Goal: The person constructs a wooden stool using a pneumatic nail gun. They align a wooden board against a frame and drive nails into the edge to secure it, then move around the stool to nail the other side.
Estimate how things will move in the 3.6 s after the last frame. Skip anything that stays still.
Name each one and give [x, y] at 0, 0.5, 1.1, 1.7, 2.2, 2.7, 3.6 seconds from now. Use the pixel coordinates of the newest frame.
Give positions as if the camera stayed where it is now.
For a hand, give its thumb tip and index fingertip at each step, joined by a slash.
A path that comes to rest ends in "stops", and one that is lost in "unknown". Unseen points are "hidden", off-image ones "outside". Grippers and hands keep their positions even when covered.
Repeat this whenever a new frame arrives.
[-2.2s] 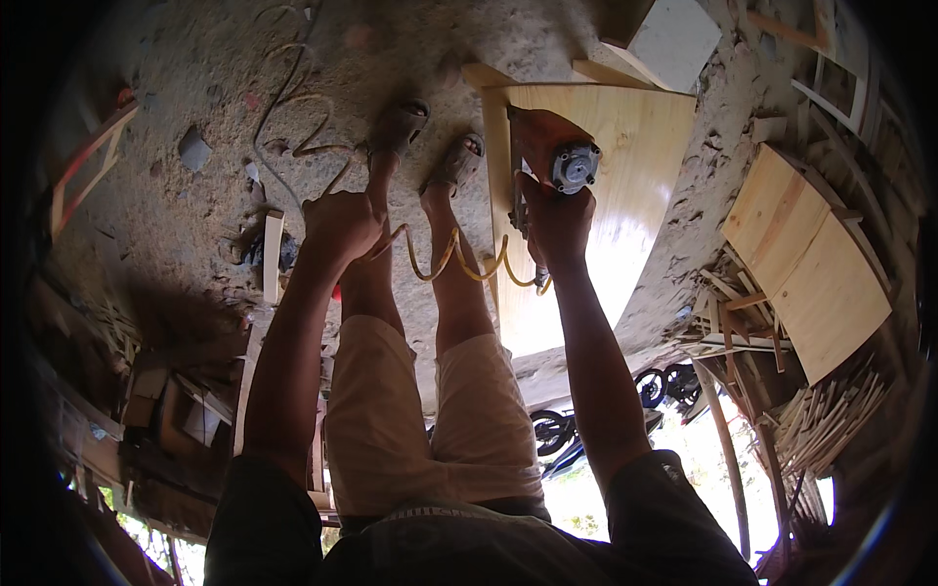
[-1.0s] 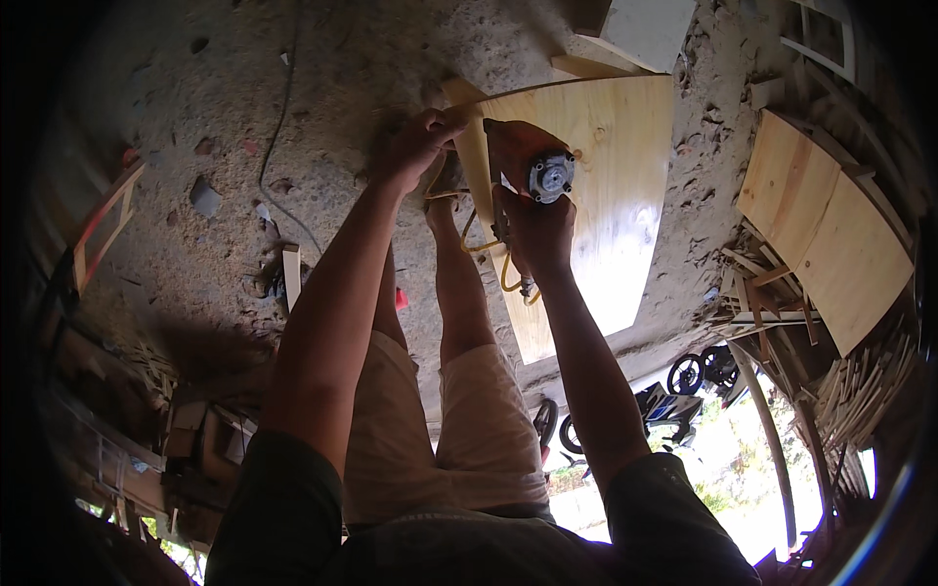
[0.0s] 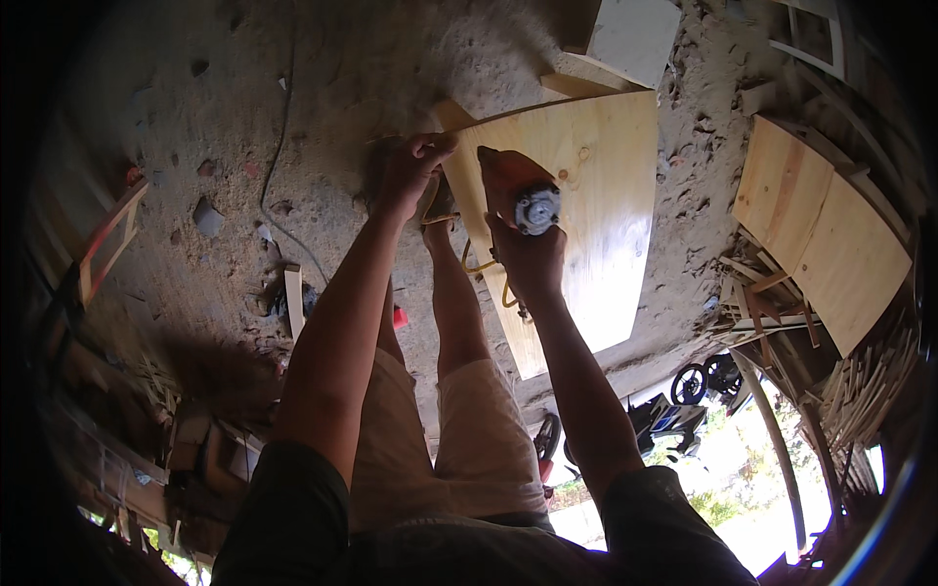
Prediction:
orange pneumatic nail gun: [520, 193] [679, 202] [658, 173] [634, 151] [632, 139] [638, 142] [618, 155]
yellow coiled air hose: [469, 261] [538, 263] [534, 151] [579, 83] [606, 71] [598, 60] [544, 69]
light wooden stool top board: [569, 223] [587, 208] [656, 224] [667, 238] [673, 226] [679, 215] [665, 203]
left hand: [452, 142]/[449, 141] [498, 128]/[468, 111] [542, 123]/[521, 111] [613, 96]/[602, 95] [614, 97]/[603, 95] [627, 96]/[615, 90] [634, 104]/[623, 96]
right hand: [491, 219]/[508, 227] [661, 202]/[660, 207] [642, 167]/[637, 169] [626, 134]/[608, 143] [629, 127]/[617, 129] [633, 129]/[617, 137] [602, 139]/[589, 151]

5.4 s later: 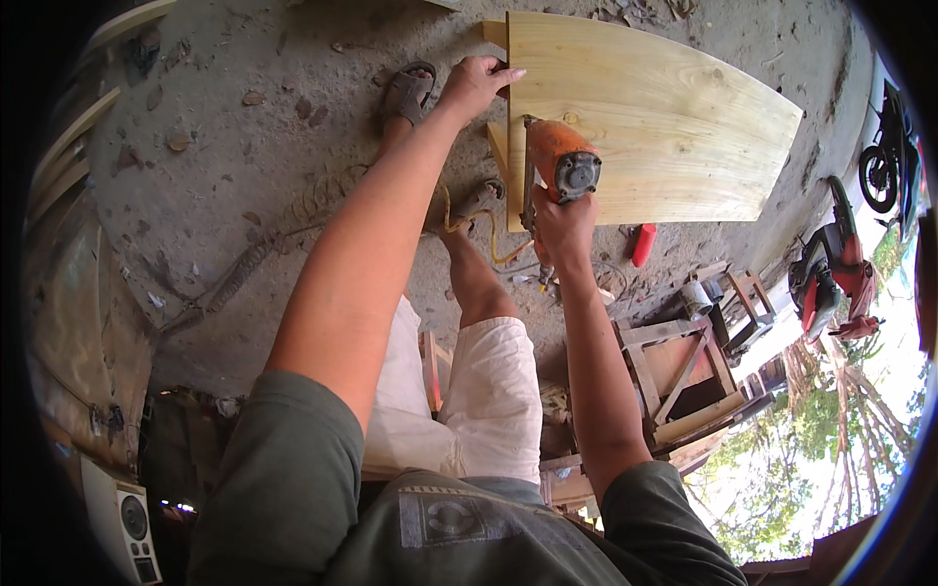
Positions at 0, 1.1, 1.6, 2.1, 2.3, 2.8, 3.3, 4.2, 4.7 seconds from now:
orange pneumatic nail gun: [558, 164] [561, 182] [560, 179] [558, 174] [572, 193] [561, 203] [552, 205] [547, 233] [546, 232]
yellow coiled air hose: [478, 217] [473, 257] [471, 252] [476, 257] [472, 265] [479, 273] [476, 272] [478, 284] [477, 280]
left hand: [526, 72]/[513, 76] [517, 128]/[513, 111] [519, 128]/[514, 112] [519, 127]/[509, 105] [522, 121]/[516, 110] [522, 120]/[513, 120] [525, 117]/[517, 117] [527, 164]/[514, 163] [522, 163]/[504, 156]
right hand: [541, 185]/[549, 199] [540, 201]/[547, 217] [543, 201]/[547, 209] [544, 201]/[550, 203] [552, 216]/[556, 230] [541, 226]/[548, 238] [537, 226]/[543, 232] [531, 256]/[536, 259] [529, 251]/[534, 255]

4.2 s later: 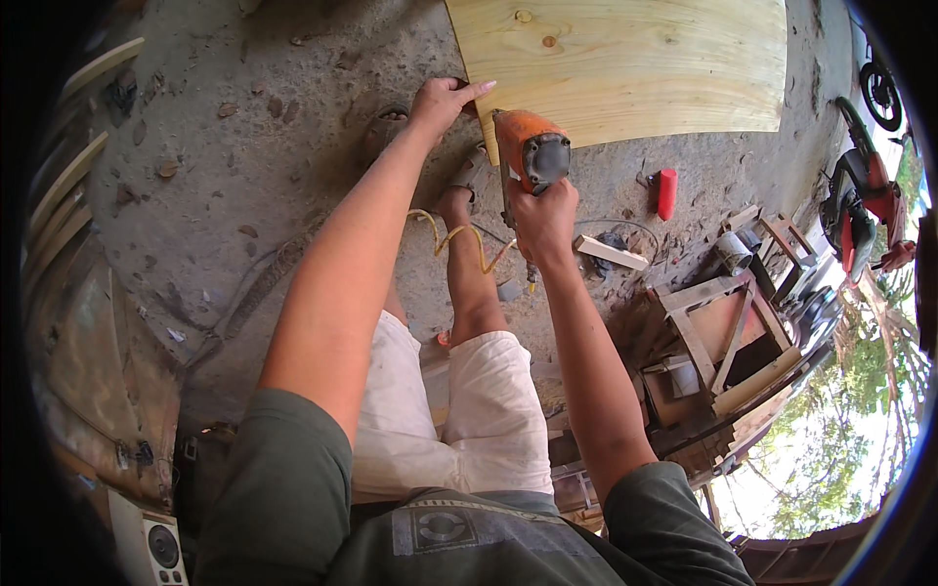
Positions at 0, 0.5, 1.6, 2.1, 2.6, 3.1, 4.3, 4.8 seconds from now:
orange pneumatic nail gun: [531, 152] [530, 153] [771, 284] [842, 215] [846, 174] [836, 121] [799, 57] [801, 71]
yellow coiled air hose: [460, 230] [459, 226] [719, 294] [811, 201] [834, 175] [831, 153] [794, 117] [793, 134]
light wooden stool top board: [623, 59] [623, 58] [631, 22] [631, 22] [644, 38] [661, 36] stops
left hand: [491, 86]/[481, 94] [487, 88]/[470, 92] [584, 126]/[561, 77] [766, 68]/[767, 52] [758, 49]/[745, 27] [773, 52]/[774, 36] outside unknown
right hand: [517, 182]/[526, 188] [513, 178]/[523, 185] [760, 294]/[760, 285] [836, 222]/[839, 211] [843, 178]/[844, 174] [835, 128]/[833, 126] [797, 67]/[795, 73] [798, 80]/[797, 88]

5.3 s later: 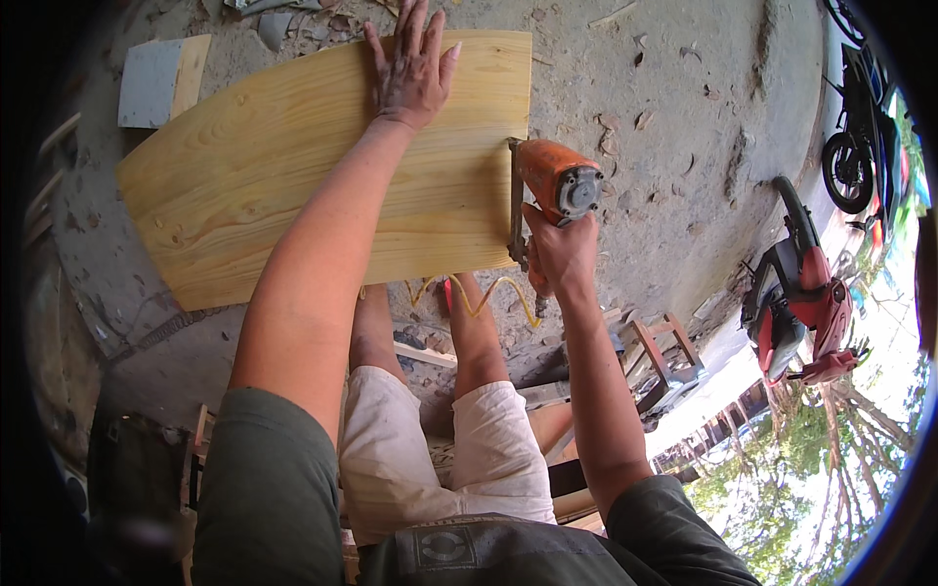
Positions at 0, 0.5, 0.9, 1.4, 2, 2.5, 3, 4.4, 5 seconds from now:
orange pneumatic nail gun: [554, 183] [544, 182] [578, 253] [544, 227] [543, 216] [540, 261] [534, 257] [524, 294] [608, 331]
yellow coiled air hose: [475, 303] [477, 302] [463, 340] [461, 329] [462, 338] [456, 351] [460, 351] [450, 357] [497, 348]
right hand: [531, 207]/[537, 214] [528, 212]/[536, 212] [548, 272]/[552, 270] [522, 253]/[527, 253] [521, 239]/[529, 241] [518, 279]/[528, 274] [516, 275]/[521, 272] [507, 310]/[512, 304] [580, 335]/[585, 336]

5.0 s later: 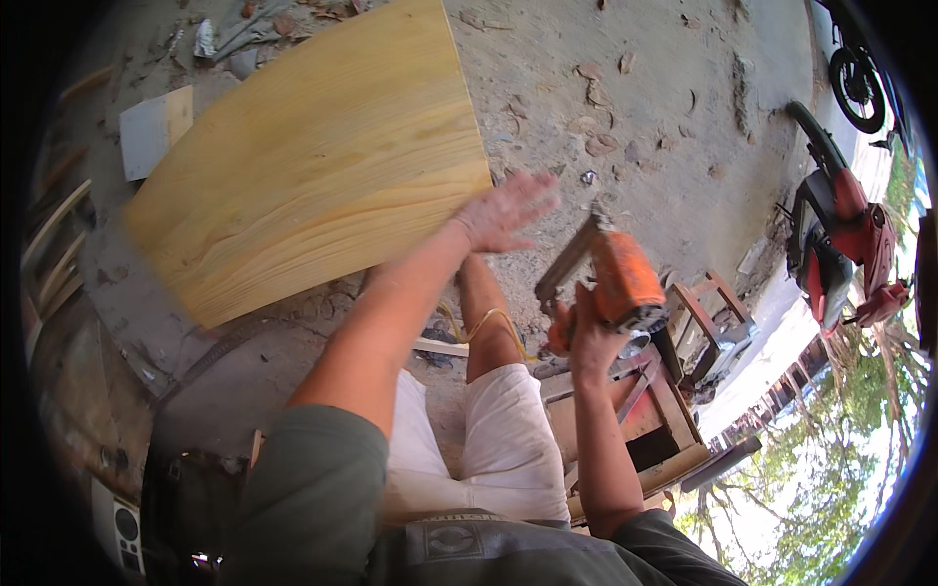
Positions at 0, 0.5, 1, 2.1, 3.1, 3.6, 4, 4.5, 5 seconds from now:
orange pneumatic nail gun: [616, 281] [610, 262] [361, 311] [226, 297] [269, 283] [229, 292] [234, 304] [229, 298] [226, 304]
yellow coiled air hose: [491, 315] [476, 356] [355, 362] [278, 327] [261, 349] [251, 336] [275, 340] [281, 329] [274, 333]
light wooden stool top board: [319, 164] [319, 164] [319, 164] [319, 164] [277, 174] [196, 264] [227, 245] [222, 259] [223, 250]
left hand: [538, 239]/[558, 192] [366, 269]/[372, 262] [296, 285]/[312, 271] [243, 300]/[251, 286] [174, 145]/[174, 159] [149, 242]/[140, 245] [234, 299]/[245, 289] [234, 296]/[242, 285] [236, 292]/[246, 283]
right hand: [582, 290]/[590, 292] [575, 285]/[586, 280] [374, 349]/[372, 319] [248, 310]/[249, 308] [278, 338]/[275, 293] [245, 328]/[242, 303] [251, 324]/[252, 309] [248, 310]/[249, 304] [241, 319]/[245, 305]

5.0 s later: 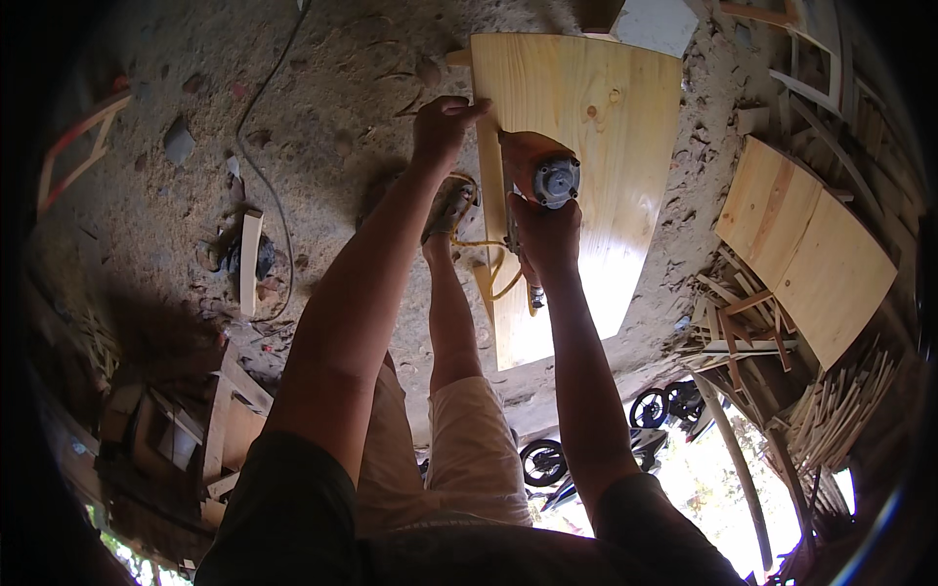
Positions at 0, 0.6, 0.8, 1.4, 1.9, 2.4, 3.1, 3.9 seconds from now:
orange pneumatic nail gun: [538, 171] [540, 240] [538, 241] [531, 242] [526, 306] [526, 299] [519, 353] [514, 346]
yellow coiled air hose: [484, 245] [469, 263] [467, 266] [466, 269] [470, 303] [467, 304] [477, 332] [475, 330]
left hand: [486, 105]/[474, 107] [493, 117]/[467, 127] [494, 132]/[469, 139] [498, 152]/[476, 161] [504, 194]/[483, 194] [503, 195]/[478, 194] [509, 255]/[485, 252] [505, 259]/[482, 256]
right hand: [516, 197]/[525, 204] [519, 259]/[528, 271] [518, 261]/[525, 275] [511, 265]/[520, 268] [509, 322]/[518, 326] [508, 319]/[517, 321] [508, 368]/[518, 364] [507, 368]/[513, 358]

